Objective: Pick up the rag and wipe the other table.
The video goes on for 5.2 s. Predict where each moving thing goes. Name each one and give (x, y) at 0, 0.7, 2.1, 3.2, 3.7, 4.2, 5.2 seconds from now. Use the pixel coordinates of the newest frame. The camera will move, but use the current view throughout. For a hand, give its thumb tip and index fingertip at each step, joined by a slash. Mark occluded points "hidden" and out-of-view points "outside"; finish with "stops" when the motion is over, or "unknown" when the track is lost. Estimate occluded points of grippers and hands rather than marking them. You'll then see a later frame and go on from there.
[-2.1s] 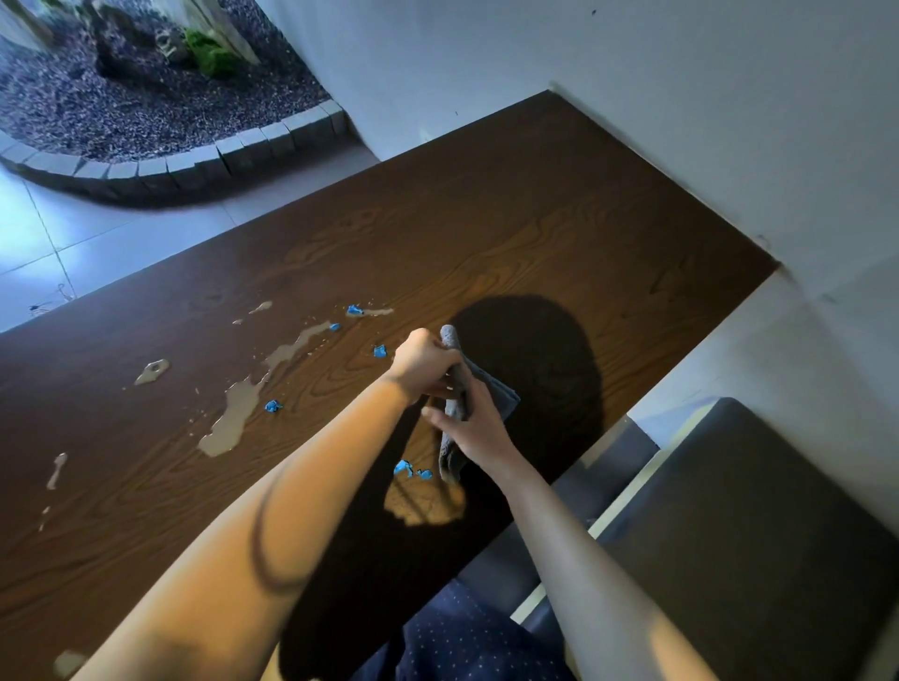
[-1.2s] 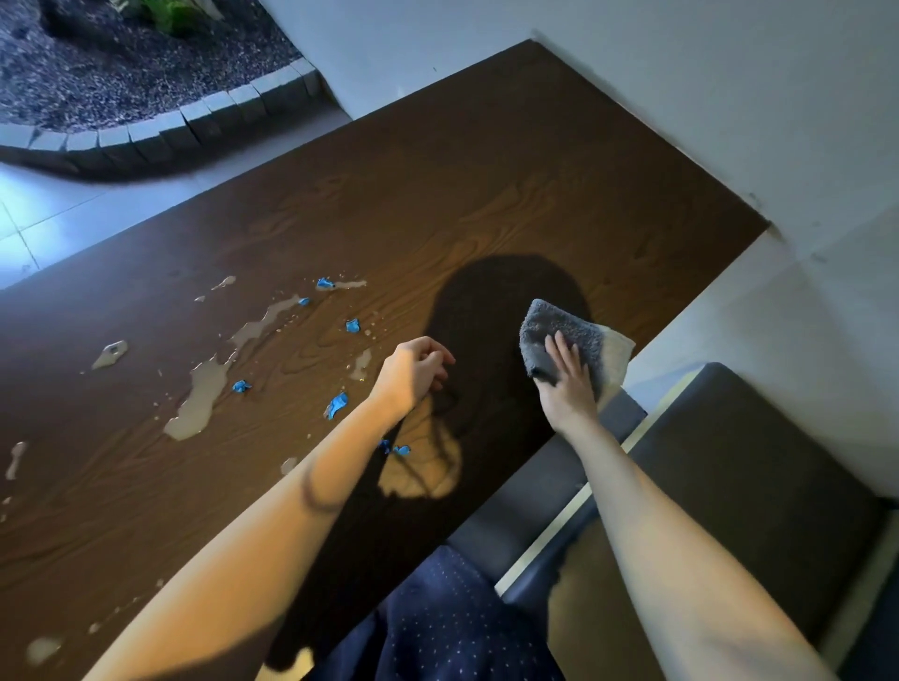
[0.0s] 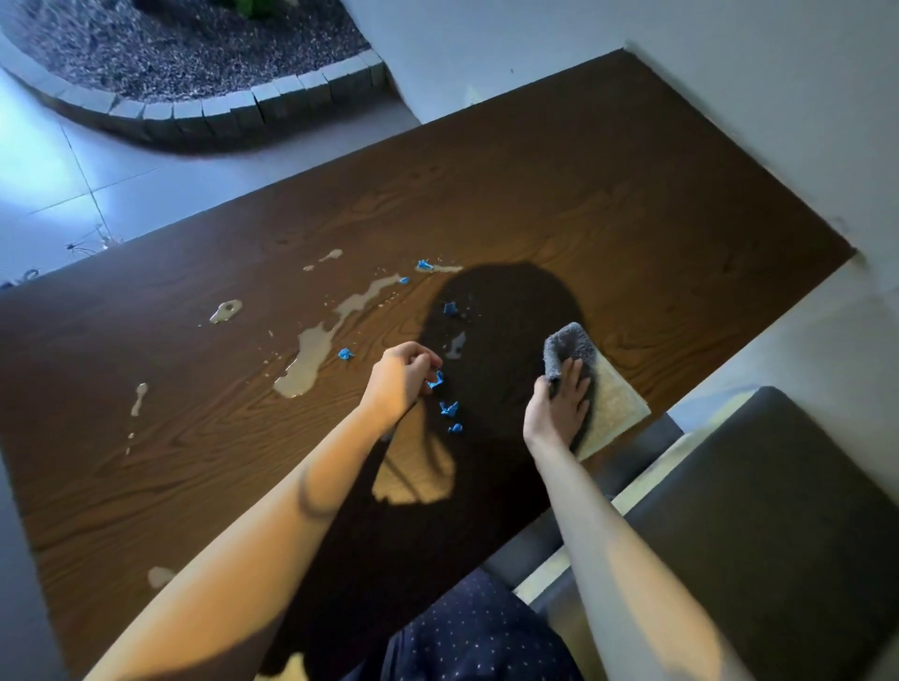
gray folded rag: (590, 386) (501, 352) (521, 250) (456, 176) (308, 197) (425, 237) (248, 362)
crumpled blue scrap: (449, 307) (449, 307) (449, 307) (449, 307) (449, 307) (449, 307) (250, 409)
left hand: (420, 354)/(438, 363) (370, 345)/(390, 344) (373, 287)/(392, 285) (317, 263)/(335, 259) (282, 272)/(301, 269) (335, 298)/(356, 293) (189, 412)/(206, 410)
right hand: (546, 378)/(575, 360) (477, 354)/(479, 358) (487, 250)/(503, 241) (418, 177)/(431, 161) (292, 212)/(289, 197) (415, 253)/(417, 255) (250, 353)/(227, 380)

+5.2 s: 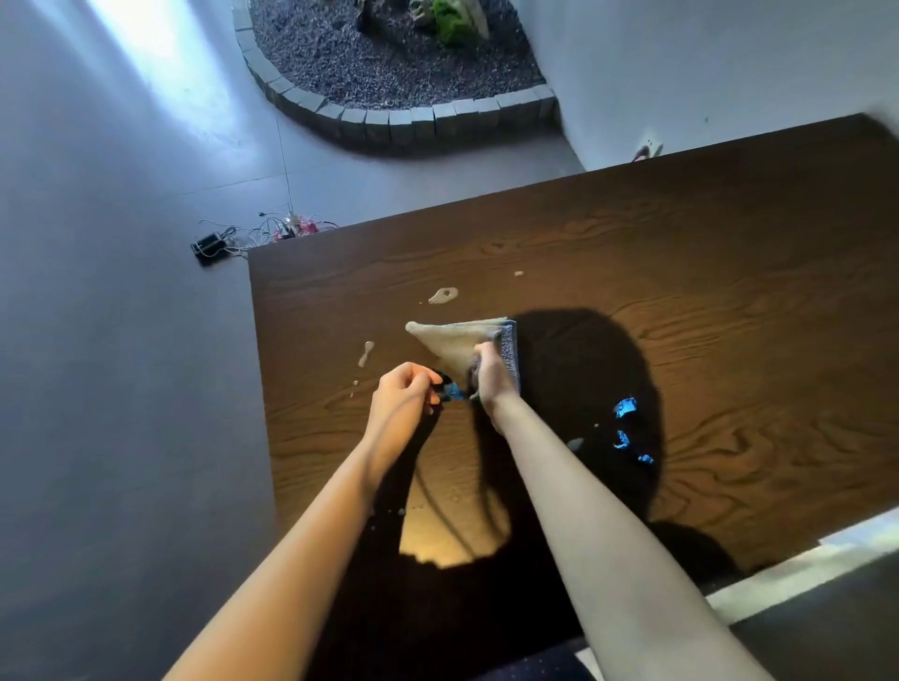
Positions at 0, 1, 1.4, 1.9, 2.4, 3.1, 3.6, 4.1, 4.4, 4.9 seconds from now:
gray folded rag: (472, 348) (707, 389) (650, 435) (525, 402) (685, 420) (769, 516) (560, 550) (629, 522) (630, 432) (543, 354)
large crumpled blue scrap: (625, 407) (625, 407) (584, 412) (465, 400) (473, 401) stops
curled blue scrap: (621, 440) (621, 440) (561, 435) (487, 429) (492, 431) (499, 434) stops
left hand: (420, 379)/(439, 381) (526, 369)/(548, 380) (494, 399)/(516, 411) (435, 416)/(454, 426) (545, 414)/(567, 428) (567, 451)/(588, 465) (421, 482)/(438, 499) (420, 450)/(438, 464) (442, 399)/(459, 412) (424, 363)/(443, 368)
right hand: (475, 340)/(452, 360) (677, 399)/(680, 368) (595, 429)/(616, 404) (511, 413)/(491, 430) (674, 432)/(673, 459) (720, 498)/(743, 477) (502, 539)/(545, 509) (583, 496)/(618, 502) (589, 414)/(621, 409) (536, 370)/(528, 390)

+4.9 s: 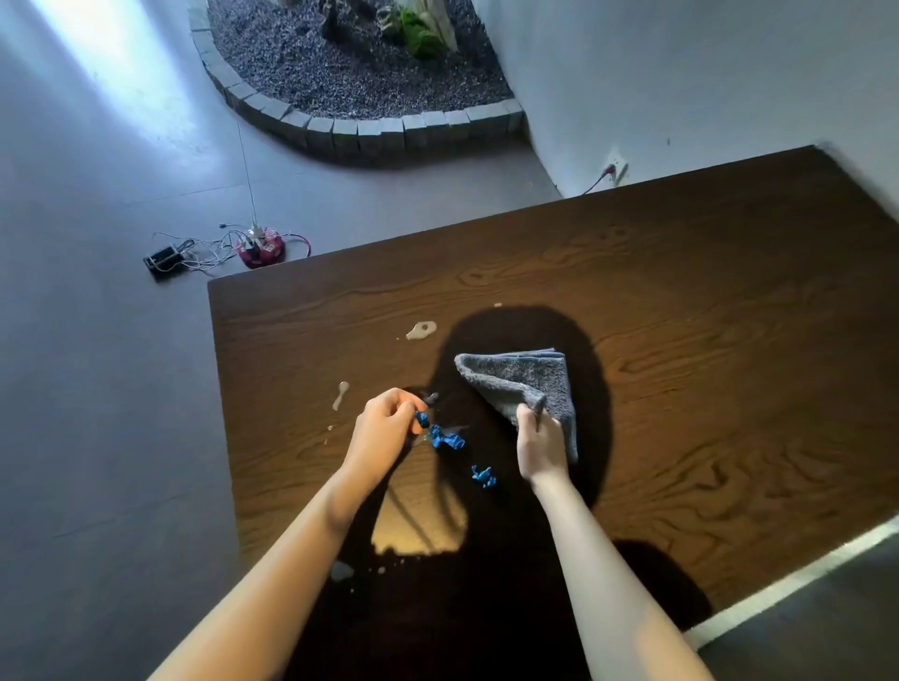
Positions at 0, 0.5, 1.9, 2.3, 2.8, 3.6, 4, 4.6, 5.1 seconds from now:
gray folded rag: (528, 389) (579, 301) (508, 225) (396, 279) (452, 286) (294, 298) (330, 328) (289, 276) (256, 336)
left hand: (407, 404)/(427, 410) (420, 342)/(440, 348) (372, 293)/(389, 296) (335, 312)/(355, 312) (337, 335)/(356, 333) (236, 347)/(256, 345) (303, 353)/(303, 316) (280, 305)/(257, 274) (254, 375)/(236, 343)
right hand: (522, 405)/(514, 426) (543, 299)/(562, 281) (475, 231)/(486, 208) (385, 304)/(367, 280) (430, 304)/(425, 280) (292, 324)/(275, 320) (341, 346)/(340, 321) (288, 296)/(291, 259) (274, 364)/(253, 322)

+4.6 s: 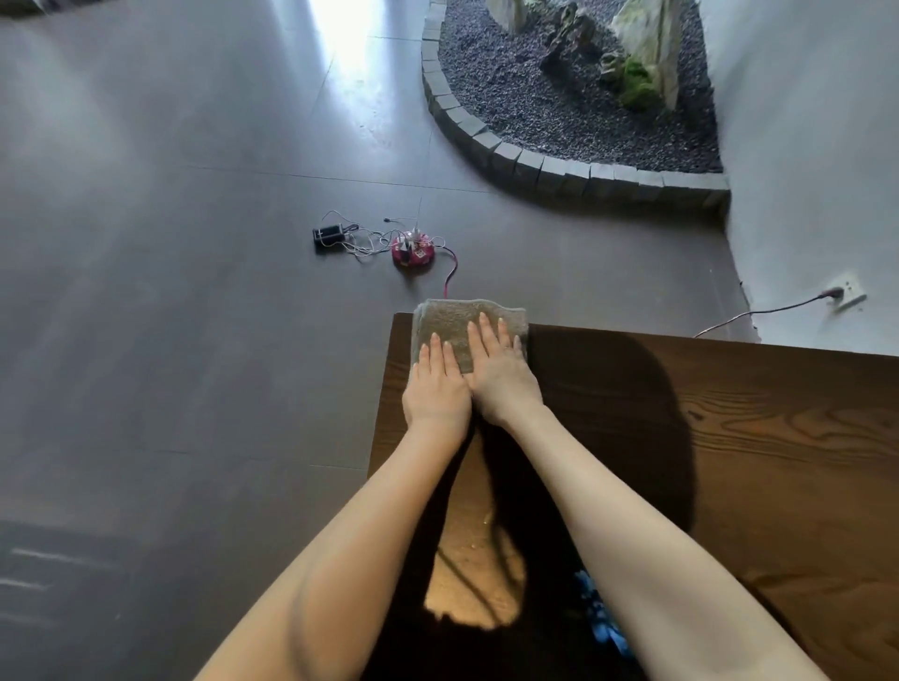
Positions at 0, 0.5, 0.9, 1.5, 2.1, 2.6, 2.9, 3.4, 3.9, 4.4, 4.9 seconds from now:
gray folded rag: (469, 340) (417, 399) (428, 390) (463, 333) (432, 468) (408, 562) (451, 468) (577, 429) (626, 521) (554, 668) (629, 573)
left hand: (450, 370)/(439, 328) (402, 445)/(396, 400) (421, 438)/(406, 388) (460, 367)/(450, 323) (420, 520)/(413, 459) (400, 631)/(397, 554) (446, 528)/(440, 461) (564, 472)/(564, 420) (605, 569)/(615, 519) outside/(534, 650) (584, 593)/(610, 556)
right hand: (461, 362)/(476, 319) (423, 437)/(418, 380) (431, 429)/(433, 372) (469, 364)/(474, 317) (438, 502)/(438, 439) (416, 601)/(421, 523) (459, 500)/(463, 434) (590, 456)/(589, 404) (633, 564)/(641, 504) outside/(584, 652) (626, 605)/(655, 552)

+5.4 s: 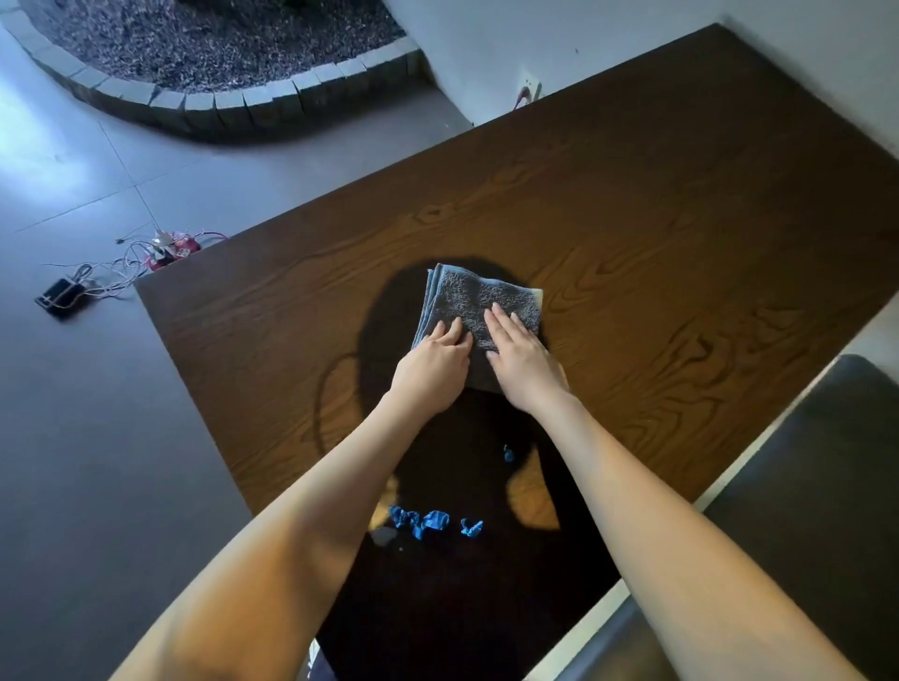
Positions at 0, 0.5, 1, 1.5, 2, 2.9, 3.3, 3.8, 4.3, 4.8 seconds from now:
gray folded rag: (478, 320) (513, 455) (605, 433) (640, 473) (518, 581) (500, 570) (520, 557) (535, 570) (534, 606) outside
left hand: (466, 350)/(468, 320) (487, 484)/(507, 455) (587, 475)/(601, 429) (608, 508)/(638, 470) (480, 610)/(513, 571) (456, 613)/(451, 638) (506, 578)/(462, 557) (540, 596)/(530, 563) (411, 576)/(425, 597) (250, 669)/outside
right hand: (490, 346)/(490, 304) (512, 493)/(534, 441) (595, 476)/(637, 423) (629, 509)/(664, 476) (483, 618)/(544, 593) (498, 591)/(540, 540) (467, 638)/(501, 558) (515, 571)/(499, 564) (479, 636)/(527, 565) outside/(417, 665)

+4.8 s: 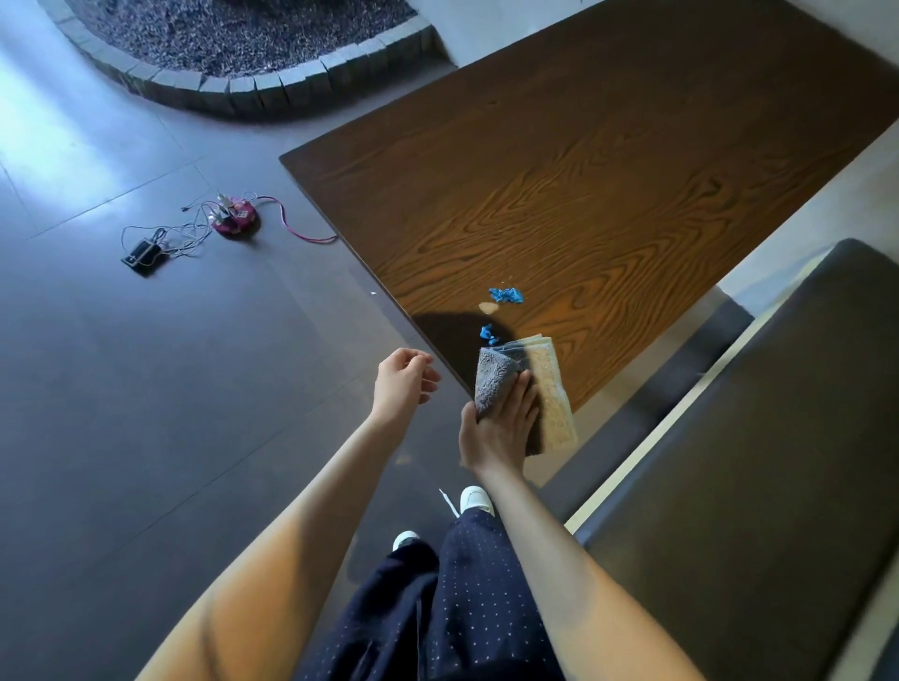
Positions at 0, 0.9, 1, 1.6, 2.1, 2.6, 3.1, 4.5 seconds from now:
gray folded rag: (528, 390) (580, 268) (555, 256) (522, 299) (538, 259) (531, 317) (470, 287) (467, 252)
left hand: (417, 359)/(432, 362) (407, 336)/(422, 331) (402, 342)/(416, 337) (402, 335)/(416, 330) (386, 339)/(401, 332) (383, 362)/(395, 351) (386, 342)/(402, 324) (396, 358)/(401, 339)
right hand: (475, 403)/(523, 373) (553, 279)/(573, 254) (531, 269)/(544, 248) (524, 320)/(515, 293) (531, 275)/(534, 249) (501, 331)/(525, 308) (455, 308)/(468, 283) (501, 243)/(480, 234)

